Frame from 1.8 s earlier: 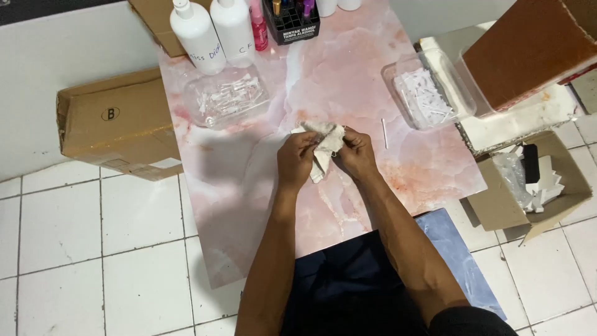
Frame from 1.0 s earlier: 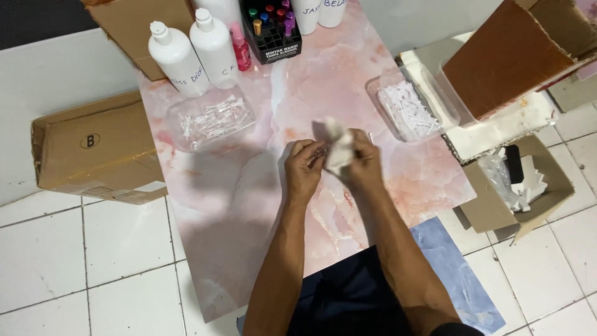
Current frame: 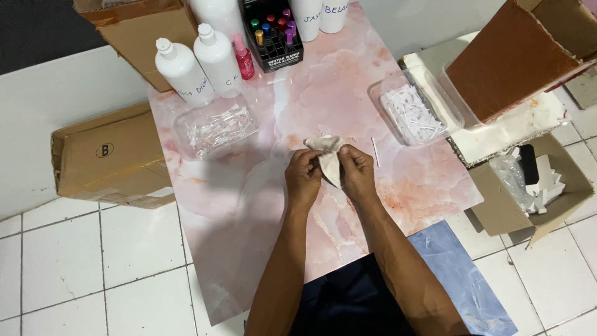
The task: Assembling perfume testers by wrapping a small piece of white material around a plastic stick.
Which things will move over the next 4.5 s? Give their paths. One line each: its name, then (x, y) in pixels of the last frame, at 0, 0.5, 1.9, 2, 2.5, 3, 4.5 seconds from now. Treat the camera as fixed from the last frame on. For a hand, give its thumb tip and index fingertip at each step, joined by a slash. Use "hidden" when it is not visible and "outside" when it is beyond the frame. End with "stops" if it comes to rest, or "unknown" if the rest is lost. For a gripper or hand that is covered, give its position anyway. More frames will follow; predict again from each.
white cloth: (328, 157) (325, 155) (331, 152) (322, 154) (325, 154) (324, 158) (348, 158)
small clear tester vial: hidden hidden (320, 166) hidden hidden hidden (313, 152)
left hand: (319, 169)/(321, 154) (322, 165)/(318, 155) (328, 165)/(321, 155) (323, 162)/(317, 156) (321, 163)/(316, 158) (311, 160)/(312, 142) (313, 154)/(310, 143)
right hand: (342, 150)/(333, 157) (330, 152)/(327, 153) (340, 148)/(333, 145) (320, 160)/(324, 154) (335, 152)/(327, 163) (324, 160)/(320, 156) (348, 151)/(348, 155)

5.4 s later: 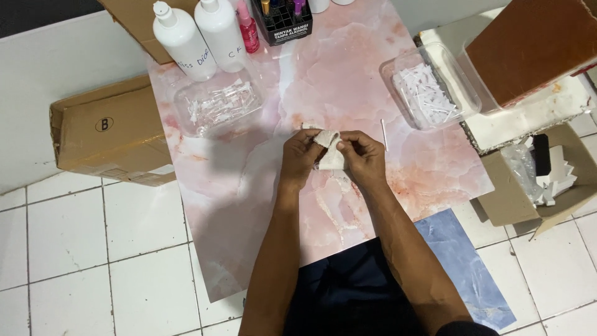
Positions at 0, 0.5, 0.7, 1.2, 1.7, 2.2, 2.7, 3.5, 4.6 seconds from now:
left hand: (326, 139)/(324, 132) (330, 139)/(319, 131) (333, 139)/(321, 129) (332, 149)/(326, 125) (330, 145)/(323, 127) (330, 141)/(327, 129) (327, 141)/(323, 129) (326, 134)/(325, 147) (329, 141)/(324, 132)
right hand: (336, 142)/(336, 136) (332, 145)/(336, 138) (333, 143)/(336, 140) (335, 142)/(337, 135) (335, 142)/(337, 137) (346, 134)/(335, 134) (338, 141)/(338, 130) (330, 151)/(331, 137) (333, 140)/(336, 134)

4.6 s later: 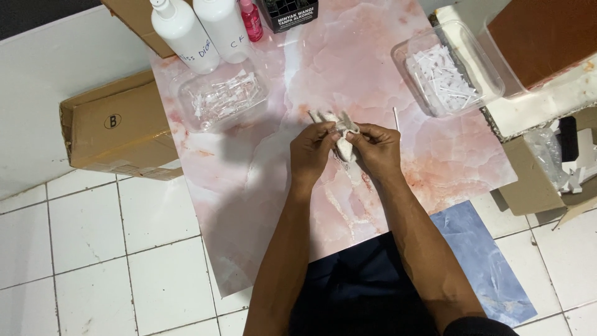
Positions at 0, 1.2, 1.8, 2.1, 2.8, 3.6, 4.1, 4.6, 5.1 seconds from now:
left hand: (337, 132)/(332, 123) (333, 136)/(336, 126) (332, 140)/(332, 122) (337, 141)/(337, 125) (333, 146)/(330, 115) (339, 134)/(330, 125) (337, 134)/(338, 130) (339, 135)/(347, 133) (340, 132)/(340, 129)

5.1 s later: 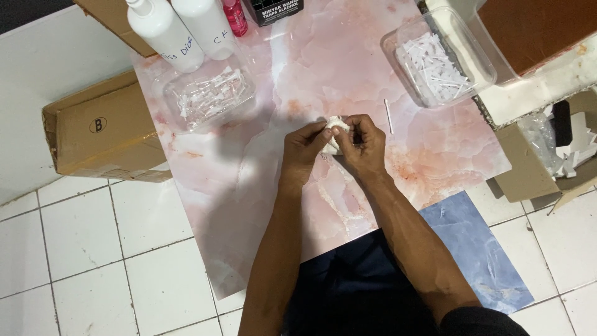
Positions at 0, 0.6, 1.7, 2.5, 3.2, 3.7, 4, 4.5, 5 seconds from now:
white cloth: (334, 133) (329, 147) (332, 146) (348, 126) (335, 129) (344, 126) (334, 129) (321, 132) (324, 134)
left hand: (330, 129)/(330, 126) (312, 124)/(311, 116) (324, 123)/(323, 107) (328, 126)/(320, 109) (329, 140)/(336, 129) (323, 132)/(322, 117) (328, 134)/(326, 120) (314, 128)/(315, 123) (317, 130)/(311, 118)
right hand: (333, 129)/(342, 129) (322, 143)/(334, 145) (330, 134)/(334, 127) (357, 103)/(353, 106) (342, 119)/(337, 127) (360, 113)/(350, 113) (335, 128)/(333, 124) (332, 134)/(327, 122) (336, 133)/(334, 130)

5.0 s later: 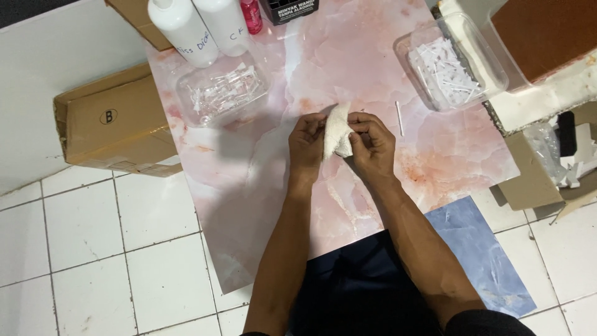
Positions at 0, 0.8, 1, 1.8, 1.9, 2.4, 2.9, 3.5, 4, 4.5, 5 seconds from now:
white cloth: (337, 132) (331, 133) (332, 136) (330, 131) (331, 136) (346, 137) (347, 139) (341, 149) (343, 141) (343, 146) (352, 139)
left hand: (328, 127)/(323, 115) (331, 128)/(335, 121) (337, 132)/(338, 132) (305, 113)/(318, 112) (309, 114)/(320, 113) (328, 147)/(338, 129) (341, 136)/(339, 124) (334, 131)/(336, 126) (339, 129)/(337, 120) (333, 136)/(336, 132) (341, 132)/(343, 131)
right hand: (349, 131)/(347, 127) (346, 134)/(342, 128) (333, 141)/(338, 126) (349, 134)/(339, 122) (344, 137)/(341, 122) (355, 128)/(354, 119) (347, 134)/(352, 121) (342, 147)/(348, 135) (346, 137)/(350, 133) (345, 138)/(345, 129) (357, 127)/(352, 129)

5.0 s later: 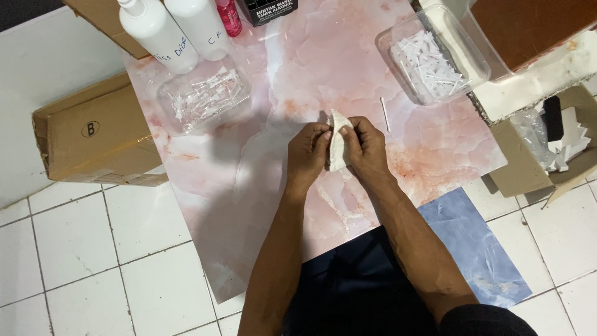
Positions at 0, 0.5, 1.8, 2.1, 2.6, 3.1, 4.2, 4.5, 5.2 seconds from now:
white cloth: (339, 140) (343, 139) (326, 143) (336, 135) (335, 139) (338, 131) stops
small clear tester vial: hidden (326, 129) hidden hidden hidden hidden (325, 123) (330, 127) (315, 123)
white plastic stick: (384, 114) (384, 114) (384, 114) (384, 114) (384, 114) (384, 114) (354, 117) (356, 118) (329, 123)
left hand: (327, 133)/(330, 131) (326, 133)/(328, 122) (320, 129)/(318, 124) (325, 131)/(326, 125) (325, 127)/(327, 116) (339, 138)/(332, 120) (321, 129)/(325, 117) (326, 131)/(331, 119) (319, 127)/(305, 107)
right hand: (342, 127)/(338, 130) (348, 125)/(344, 124) (321, 145)/(324, 127) (335, 133)/(337, 121) (333, 135)/(335, 129) (336, 129)/(334, 124) (355, 119)/(355, 107) (351, 118)/(387, 92) (340, 122)/(338, 122)

